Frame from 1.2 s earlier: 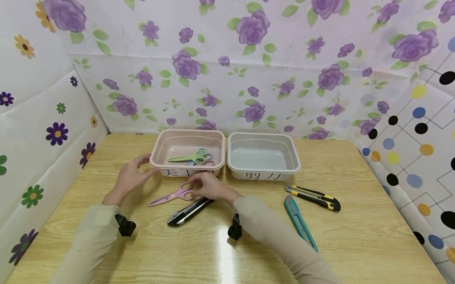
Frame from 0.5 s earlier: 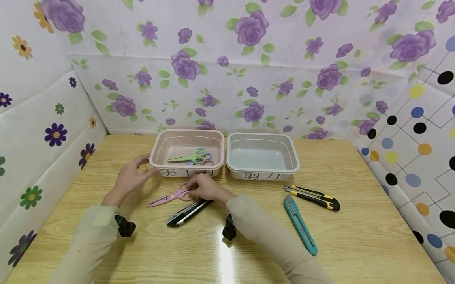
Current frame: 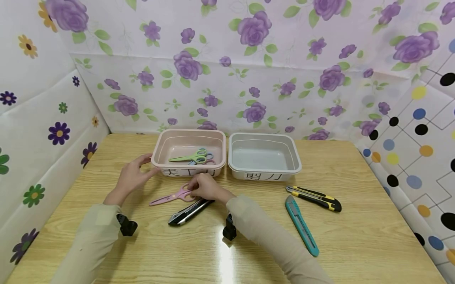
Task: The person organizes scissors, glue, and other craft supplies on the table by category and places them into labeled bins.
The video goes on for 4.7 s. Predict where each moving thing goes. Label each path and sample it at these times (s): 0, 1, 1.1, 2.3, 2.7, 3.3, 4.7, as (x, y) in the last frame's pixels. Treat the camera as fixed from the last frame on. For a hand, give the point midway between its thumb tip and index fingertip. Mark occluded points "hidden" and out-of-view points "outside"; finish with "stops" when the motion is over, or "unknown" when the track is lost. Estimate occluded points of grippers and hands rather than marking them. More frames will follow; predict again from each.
pink scissors: (175, 196) (174, 198) (175, 198) (185, 164) (190, 153) (193, 145) (201, 162)
right hand: (188, 191) (186, 191) (187, 191) (200, 162) (205, 153) (204, 146) (201, 147)

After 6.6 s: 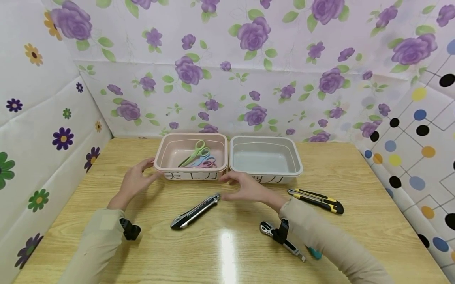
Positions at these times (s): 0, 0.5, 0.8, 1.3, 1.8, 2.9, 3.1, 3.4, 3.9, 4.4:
large black utility knife: (195, 212) (195, 212) (195, 212) (195, 212) (195, 212) (195, 212) (195, 212) (195, 212) (195, 212) (204, 209)
left hand: (159, 164) (159, 164) (159, 164) (160, 162) (172, 157) (226, 163) (229, 163) stops
right hand: (218, 188) (216, 194) (214, 196) (215, 196) (216, 196) (218, 203) (218, 203) (218, 201) (212, 198) (211, 202)

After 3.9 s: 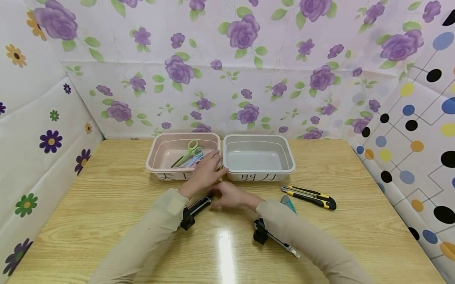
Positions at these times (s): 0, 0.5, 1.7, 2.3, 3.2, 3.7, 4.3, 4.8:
large black utility knife: (193, 211) (196, 209) (209, 209) (222, 205) (257, 170) (269, 157) (271, 152) (266, 152)
right hand: (205, 198) (204, 202) (218, 201) (231, 197) (269, 165) (279, 152) (279, 148) (273, 148)

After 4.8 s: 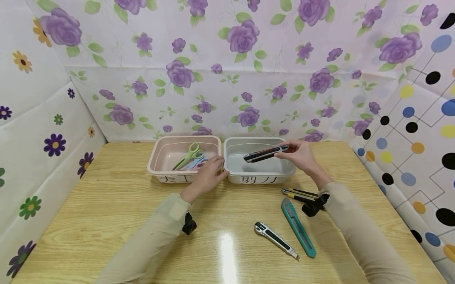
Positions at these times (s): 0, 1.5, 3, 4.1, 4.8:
large black utility knife: (267, 154) (256, 163) stops
right hand: (273, 150) (260, 158) (278, 159) (295, 210) (289, 223)

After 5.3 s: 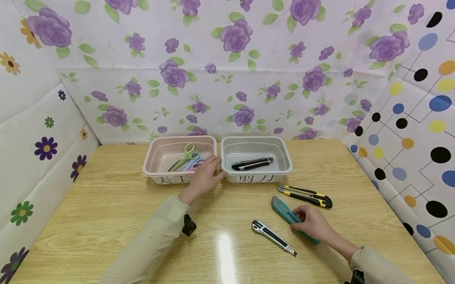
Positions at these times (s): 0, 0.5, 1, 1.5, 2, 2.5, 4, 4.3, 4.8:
teal utility knife: (294, 219) (289, 197) (284, 177) (272, 160) (263, 151) (257, 154) (248, 166) stops
right hand: (286, 218) (287, 199) (283, 180) (272, 162) (263, 155) (259, 157) (252, 159) (254, 157) (258, 158)

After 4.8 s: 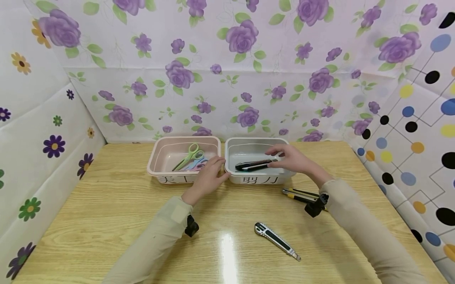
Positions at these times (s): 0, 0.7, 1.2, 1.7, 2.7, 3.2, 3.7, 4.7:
silver and black utility knife: (277, 241) (277, 241) (277, 241) (277, 241) (277, 237) (274, 232) (272, 226) (278, 164)
right hand: (263, 159) (270, 166) (269, 193) (270, 226) (275, 238) (273, 233) (272, 226) (278, 167)

